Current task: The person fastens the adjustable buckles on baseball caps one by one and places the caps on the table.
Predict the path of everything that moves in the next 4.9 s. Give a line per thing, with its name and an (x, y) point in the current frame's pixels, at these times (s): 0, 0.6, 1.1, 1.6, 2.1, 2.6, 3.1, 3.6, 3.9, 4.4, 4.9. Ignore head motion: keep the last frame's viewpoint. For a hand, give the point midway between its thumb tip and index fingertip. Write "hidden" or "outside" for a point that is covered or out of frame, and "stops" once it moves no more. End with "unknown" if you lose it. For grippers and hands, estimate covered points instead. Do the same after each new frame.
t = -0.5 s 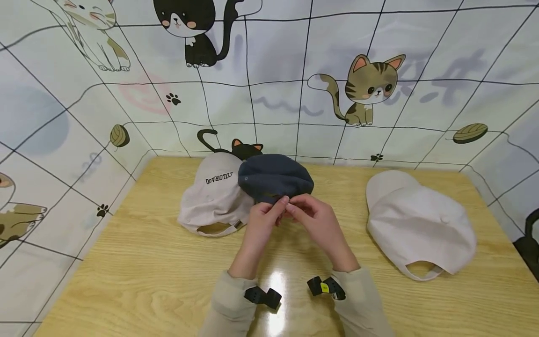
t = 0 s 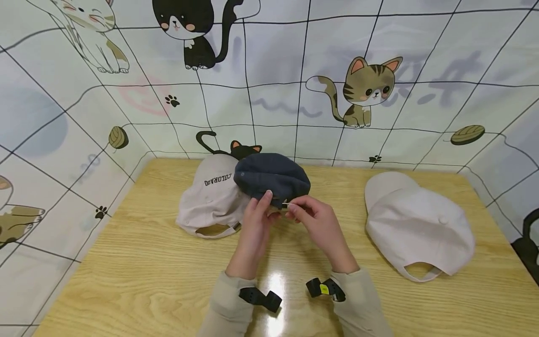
left hand: (276, 192) (261, 186) (252, 184) (239, 183) (245, 183) (280, 194) (290, 207) (291, 205) (292, 205) (289, 204) (293, 207)
right hand: (293, 208) (295, 206) (294, 209) (285, 219) (287, 214) (290, 209) (291, 208) (291, 210) (288, 215) (291, 214) (292, 210)

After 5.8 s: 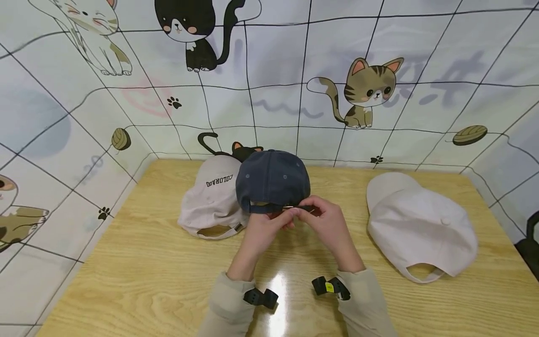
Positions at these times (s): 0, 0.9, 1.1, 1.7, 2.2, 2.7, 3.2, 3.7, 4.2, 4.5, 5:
navy blue baseball cap: (273, 181) (272, 181) (272, 179) (271, 182) (283, 195) (305, 204) (328, 205) (327, 215) (323, 213) (320, 213) (318, 215)
left hand: (298, 207) (298, 203) (289, 197) (245, 180) (260, 198) (291, 217) (303, 207) (315, 220) (310, 215) (305, 216) (299, 217)
right hand: (300, 210) (301, 210) (303, 209) (303, 207) (317, 197) (339, 190) (363, 185) (357, 193) (354, 191) (353, 191) (346, 192)

